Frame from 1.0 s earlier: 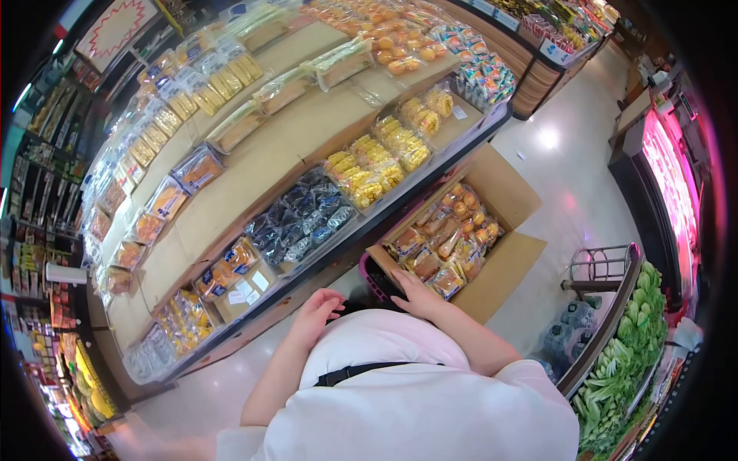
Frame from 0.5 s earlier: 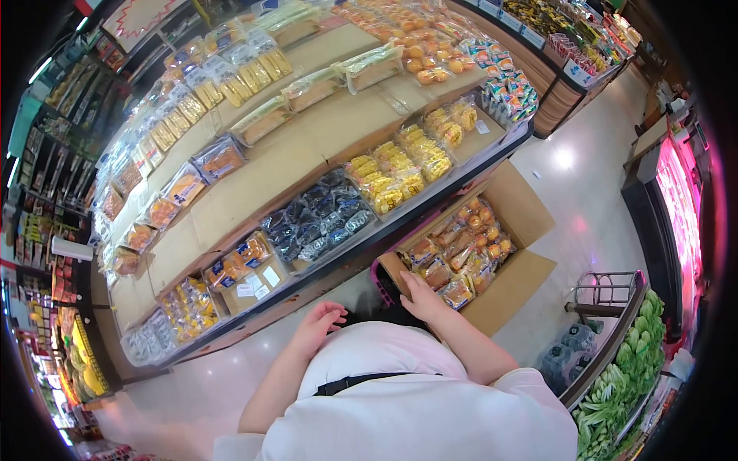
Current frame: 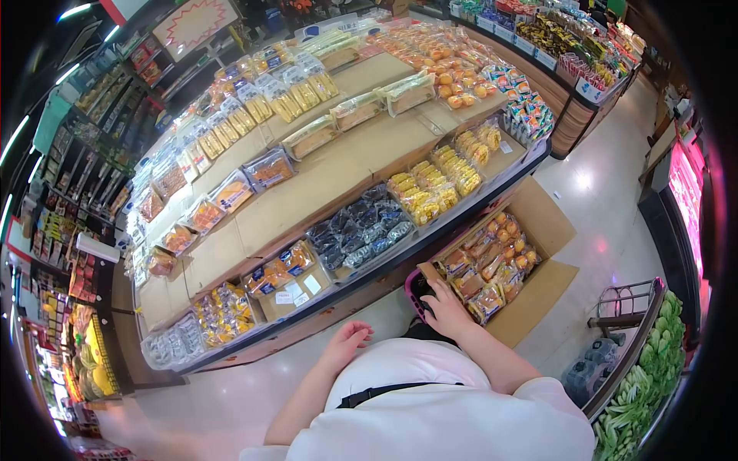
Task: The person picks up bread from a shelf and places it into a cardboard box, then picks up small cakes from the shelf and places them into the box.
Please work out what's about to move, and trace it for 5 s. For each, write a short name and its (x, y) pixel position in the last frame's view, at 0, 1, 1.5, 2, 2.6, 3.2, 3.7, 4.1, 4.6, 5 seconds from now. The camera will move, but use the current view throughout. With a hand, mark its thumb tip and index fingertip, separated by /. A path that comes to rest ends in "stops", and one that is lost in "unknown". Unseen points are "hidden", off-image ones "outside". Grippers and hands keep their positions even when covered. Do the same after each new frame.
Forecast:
left hand: (366, 332)/(370, 329) (367, 403)/(372, 400) (504, 380)/(503, 374) (524, 357)/(522, 350) (523, 335)/(519, 329) (555, 297)/(547, 287) (577, 283)/(570, 274) (570, 295)/(562, 286) (546, 264)/(535, 249) (530, 263)/(518, 239)
right hand: (428, 313)/(425, 298) (443, 404)/(439, 396) (548, 367)/(544, 363) (545, 349)/(542, 342) (550, 327)/(549, 324) (592, 273)/(584, 269) (606, 266)/(600, 264) (595, 265)/(590, 263) (597, 263)/(592, 261) (605, 274)/(601, 272)

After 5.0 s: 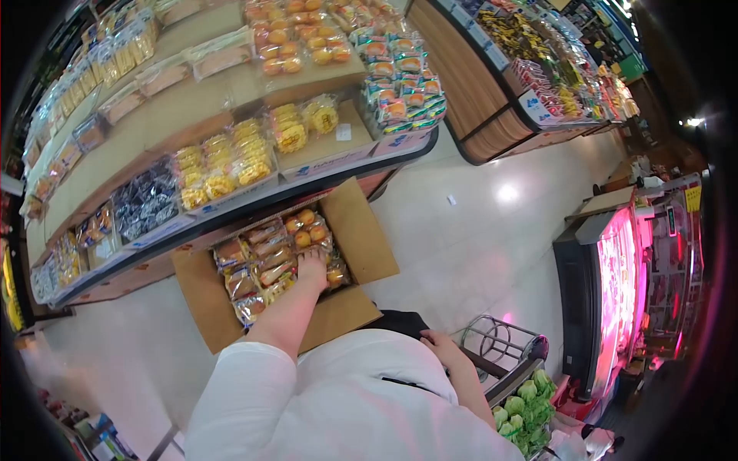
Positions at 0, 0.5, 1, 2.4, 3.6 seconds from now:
clear pack of round golden cakes: (319, 255) (318, 258) (352, 259) (434, 202) (313, 28)
clear pack of round golden cakes: (332, 275) (332, 275) (354, 284) (393, 243) (380, 181)
left hand: (327, 284)/(319, 250) (330, 286)/(326, 252) (367, 275)/(335, 248) (390, 236)/(381, 224) (378, 173)/(367, 172)
right hand: (423, 341)/(423, 333) (424, 331)/(425, 322) (427, 292)/(421, 277) (447, 216)/(426, 193) (324, 28)/(321, 18)

